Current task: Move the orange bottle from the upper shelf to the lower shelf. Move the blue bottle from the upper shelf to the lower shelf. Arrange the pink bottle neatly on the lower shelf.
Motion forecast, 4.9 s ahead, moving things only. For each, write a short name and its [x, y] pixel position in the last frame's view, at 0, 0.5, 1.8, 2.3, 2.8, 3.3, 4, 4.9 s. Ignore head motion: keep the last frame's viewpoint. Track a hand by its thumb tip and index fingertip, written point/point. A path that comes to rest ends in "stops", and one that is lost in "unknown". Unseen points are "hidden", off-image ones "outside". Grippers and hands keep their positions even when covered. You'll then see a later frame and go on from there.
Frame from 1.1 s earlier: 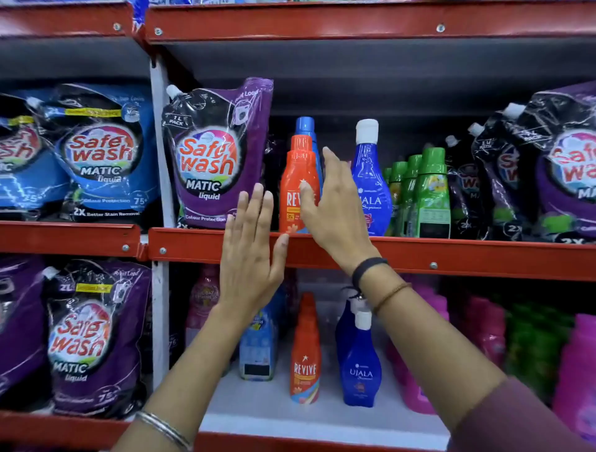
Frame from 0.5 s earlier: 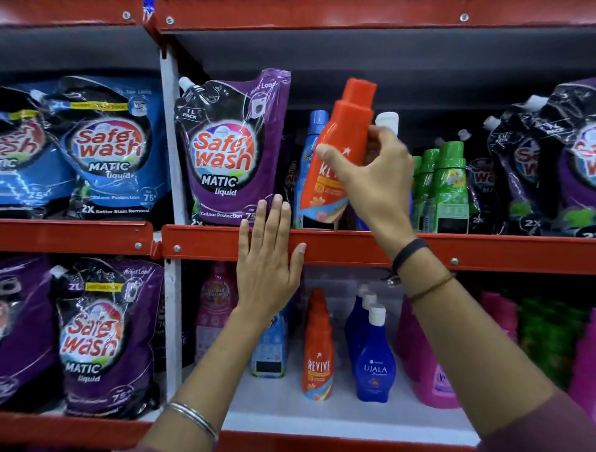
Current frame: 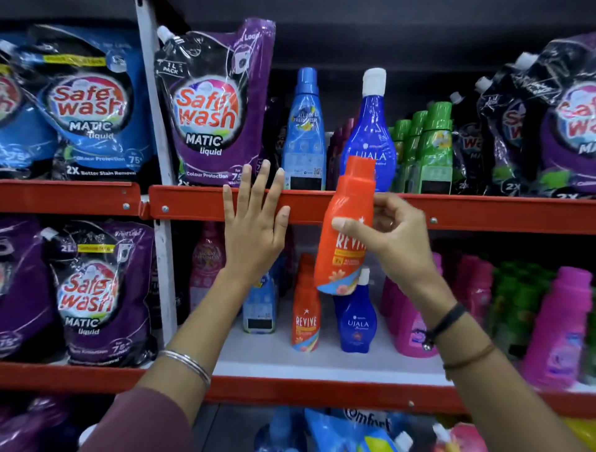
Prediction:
orange Revive bottle: [346, 226] [309, 316] [312, 333] stops
blue Ujala bottle: [370, 138] [370, 138] [370, 138] [374, 132] [413, 170] [376, 300] [364, 327] [366, 326]
left hand: [284, 203]/[278, 167] [281, 202]/[278, 168] [338, 190]/[327, 152] [331, 203]/[320, 168] [331, 203]/[321, 169] [330, 203]/[319, 168] [329, 202]/[320, 168] [392, 200]/[381, 163]
right hand: [335, 220]/[352, 200] [298, 320]/[316, 297] [395, 144]/[415, 125] [369, 148]/[385, 132] [412, 191]/[422, 169] [374, 316]/[388, 292] [363, 341]/[371, 319] [532, 323]/[592, 319]

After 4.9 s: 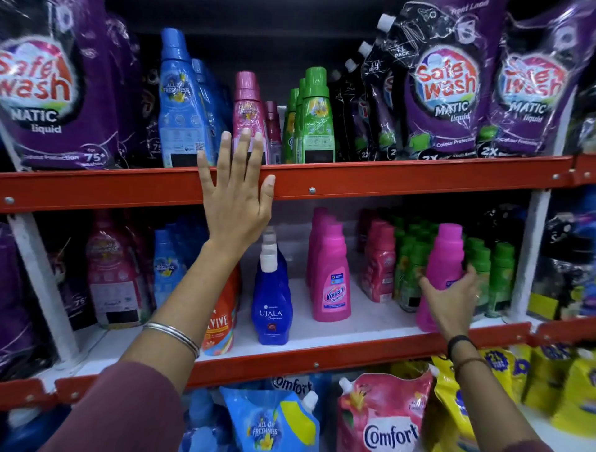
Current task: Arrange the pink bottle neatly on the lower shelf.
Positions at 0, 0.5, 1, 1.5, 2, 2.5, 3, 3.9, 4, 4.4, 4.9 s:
pink Vanish bottle: [442, 275] [412, 266] [333, 277] [332, 283] [338, 284] stops
left hand: [269, 173]/[254, 135] [268, 173]/[255, 136] [267, 175]/[256, 138] [267, 176]/[257, 141] [325, 288]/[322, 258] [320, 297]/[320, 282] [320, 295]/[322, 281] [244, 301]/[261, 288] [243, 302]/[264, 288] [243, 307]/[261, 291] [171, 316]/[181, 294]
right hand: [419, 278]/[465, 268] [390, 277]/[433, 269] [313, 290]/[356, 280] [310, 292]/[359, 282] [374, 286]/[366, 280] [375, 287]/[352, 285] [382, 289]/[357, 287] [310, 299]/[289, 303] [313, 300]/[291, 302] [310, 301]/[294, 299] [234, 315]/[234, 302]

